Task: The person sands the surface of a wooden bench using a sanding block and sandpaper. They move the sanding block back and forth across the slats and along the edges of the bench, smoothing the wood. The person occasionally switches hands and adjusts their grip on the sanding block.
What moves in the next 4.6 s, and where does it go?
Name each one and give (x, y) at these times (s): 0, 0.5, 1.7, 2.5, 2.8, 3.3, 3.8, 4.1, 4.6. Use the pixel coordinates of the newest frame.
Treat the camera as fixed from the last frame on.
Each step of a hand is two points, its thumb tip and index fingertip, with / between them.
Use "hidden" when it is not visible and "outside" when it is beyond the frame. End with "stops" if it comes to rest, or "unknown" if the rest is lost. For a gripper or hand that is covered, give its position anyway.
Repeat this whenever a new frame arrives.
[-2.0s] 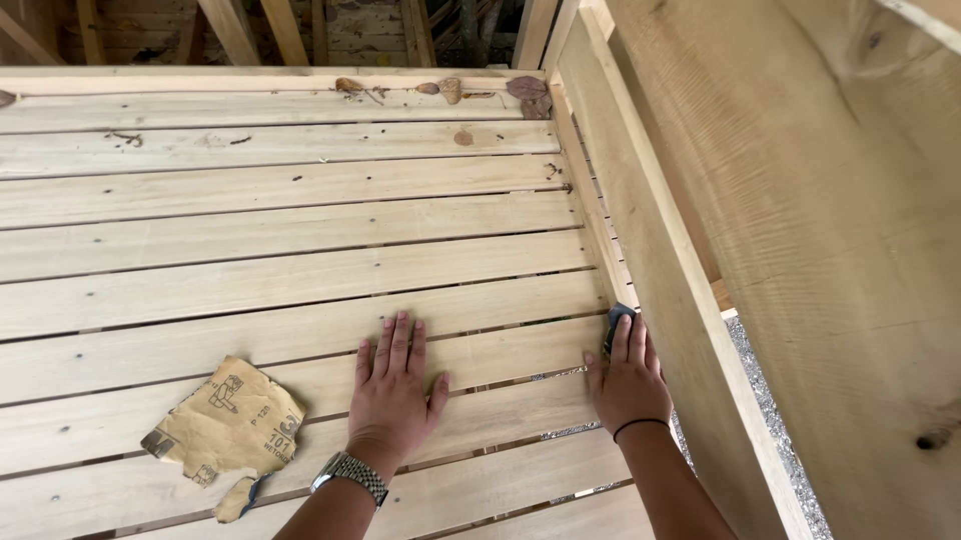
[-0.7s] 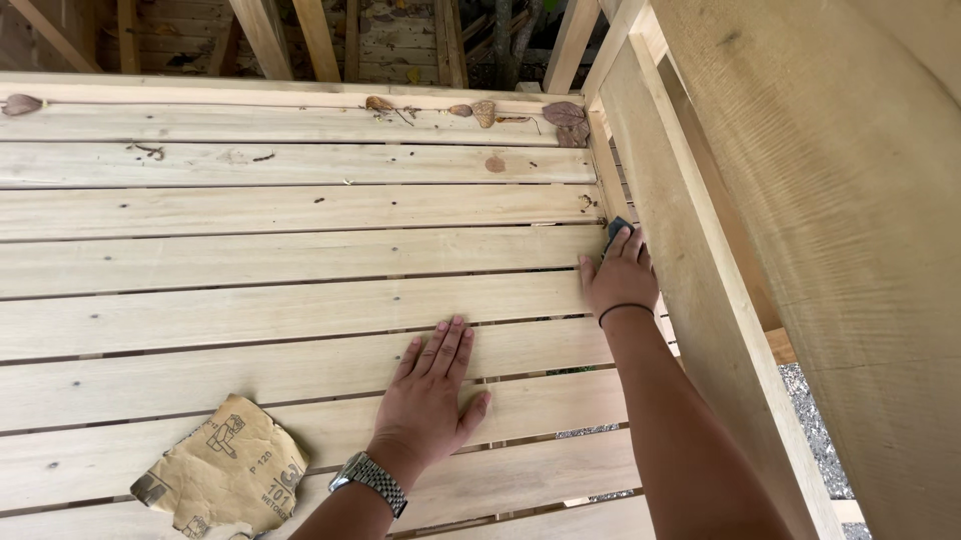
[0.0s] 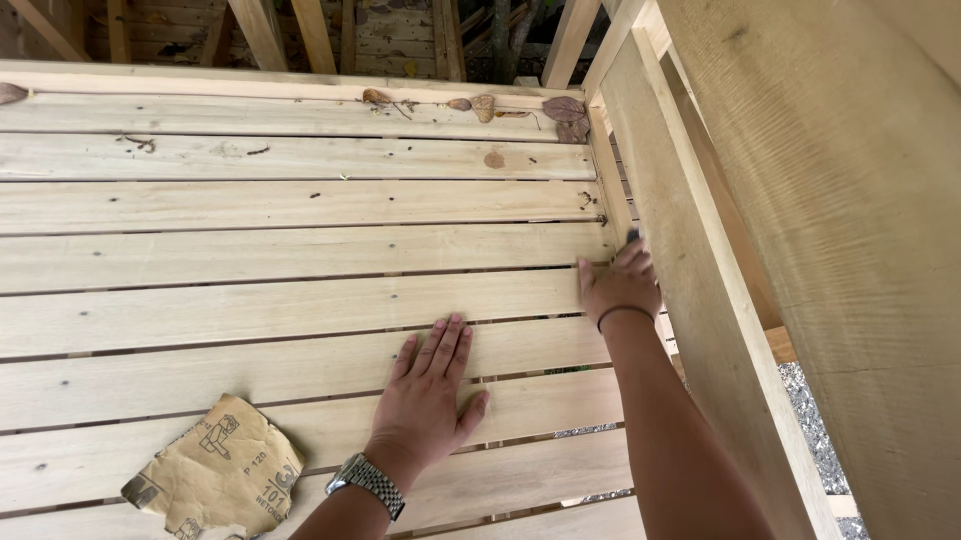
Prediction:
tan sandpaper sheet: (219, 471) (219, 471) (219, 471) (219, 459) (292, 427) (441, 400) (476, 367) (494, 328) (478, 298)
dark sanding block: (632, 241) (626, 226) (635, 289) (636, 287) (635, 291) (637, 289) (635, 288) (634, 277) (639, 294)
left hand: (485, 389)/(464, 325) (484, 390)/(462, 325) (483, 389)/(463, 327) (276, 446)/(213, 408) (341, 431)/(302, 378) (483, 412)/(467, 354) (518, 377)/(501, 324) (538, 340)/(516, 287) (524, 310)/(503, 262)
right hand: (583, 263)/(648, 242) (580, 252)/(637, 228) (625, 296)/(644, 295) (627, 298)/(645, 294) (620, 304)/(631, 297) (629, 298)/(660, 289) (633, 288)/(658, 289) (628, 277)/(646, 286) (627, 302)/(654, 303)

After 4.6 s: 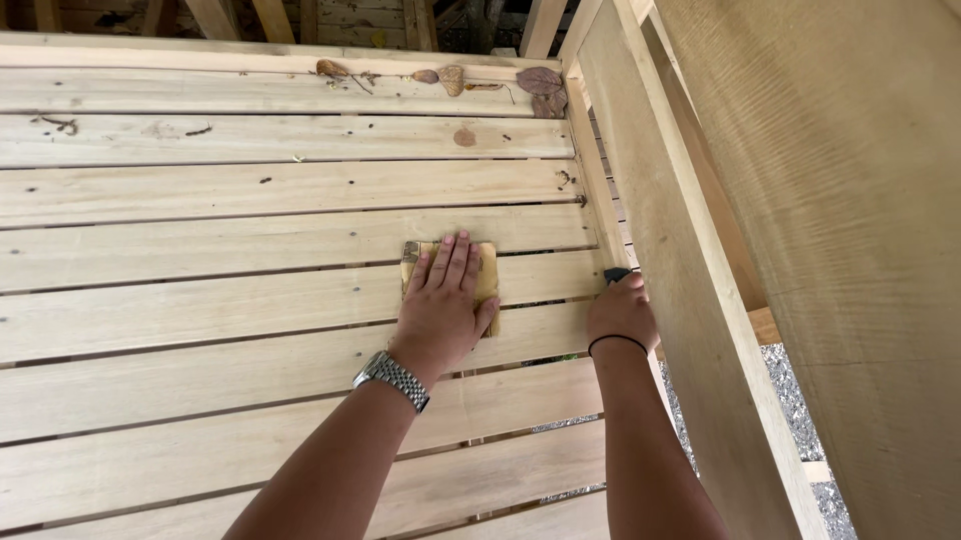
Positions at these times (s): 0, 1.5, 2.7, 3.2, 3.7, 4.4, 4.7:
tan sandpaper sheet: (451, 288) (396, 311) (456, 294) (475, 293) (474, 297) (468, 285) (416, 250)
dark sanding block: (620, 278) (611, 267) (611, 265) (593, 205) (596, 219) (601, 246) (593, 215)
left hand: (499, 300)/(476, 248) (449, 320)/(425, 266) (491, 308)/(462, 256) (501, 322)/(473, 258) (464, 292)/(435, 242) (427, 252)/(426, 233) (392, 237)/(365, 198)
right hand: (608, 286)/(635, 286) (605, 283)/(628, 273) (604, 285)/(630, 266) (592, 231)/(613, 203) (582, 228)/(616, 221) (578, 248)/(621, 249) (570, 218)/(616, 213)

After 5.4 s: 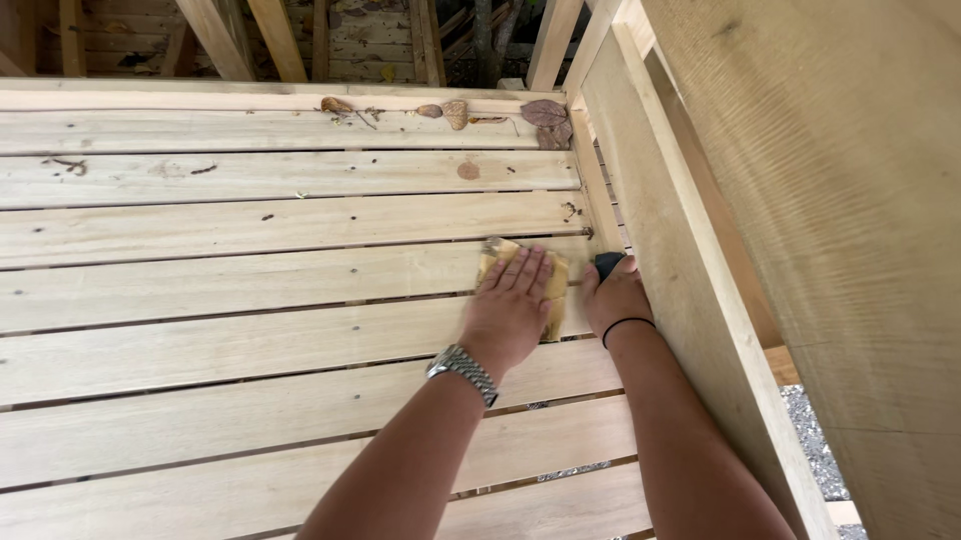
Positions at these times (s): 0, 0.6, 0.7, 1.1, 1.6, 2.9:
tan sandpaper sheet: (522, 288) (463, 280) (418, 302) (381, 276) (439, 274) (463, 275)
dark sanding block: (608, 266) (600, 245) (609, 272) (602, 245) (605, 263) (589, 206)
left hand: (544, 300)/(537, 255) (501, 293)/(475, 246) (461, 309)/(431, 261) (428, 282)/(390, 241) (482, 290)/(459, 241) (482, 256)/(470, 229)
right hand: (586, 265)/(632, 256) (586, 250)/(627, 240) (592, 276)/(629, 272) (585, 248)/(625, 242) (580, 264)/(636, 255) (568, 208)/(618, 193)

